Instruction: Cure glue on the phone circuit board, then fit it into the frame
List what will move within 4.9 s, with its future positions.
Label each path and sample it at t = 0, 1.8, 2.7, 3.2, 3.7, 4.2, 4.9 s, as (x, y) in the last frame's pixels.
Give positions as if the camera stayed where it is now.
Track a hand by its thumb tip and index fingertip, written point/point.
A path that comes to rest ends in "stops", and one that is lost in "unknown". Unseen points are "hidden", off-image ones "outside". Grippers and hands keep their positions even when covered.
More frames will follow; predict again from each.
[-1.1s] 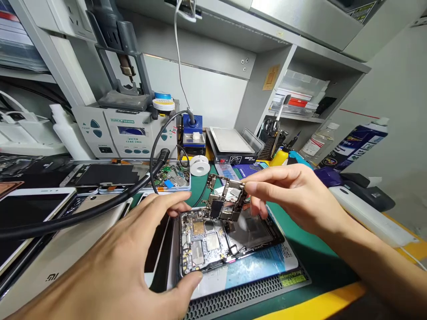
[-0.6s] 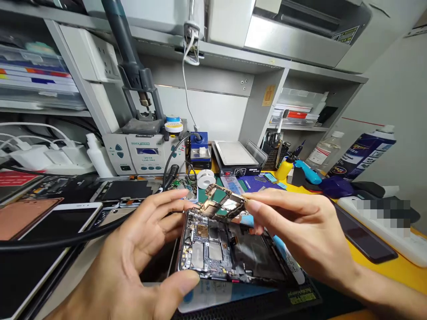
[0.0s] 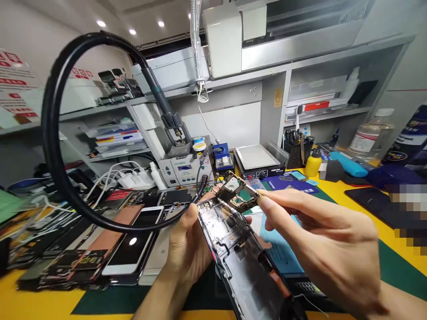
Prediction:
phone circuit board: (237, 194) (243, 202) (234, 205) (237, 201) (251, 188) (260, 178) (280, 231)
open phone frame: (242, 262) (220, 254) (221, 255) (222, 257) (222, 258) (216, 255) (210, 259)
left hand: (197, 202)/(220, 185) (197, 190)/(213, 182) (207, 191)/(232, 187) (203, 193)/(234, 189) (202, 194)/(234, 190) (199, 192)/(230, 190) (215, 197)/(242, 202)
right hand: (262, 204)/(259, 204) (267, 198)/(265, 210) (257, 196)/(250, 206) (259, 198)/(268, 216) (270, 188)/(266, 190) (274, 177)/(274, 180) (297, 223)/(308, 241)

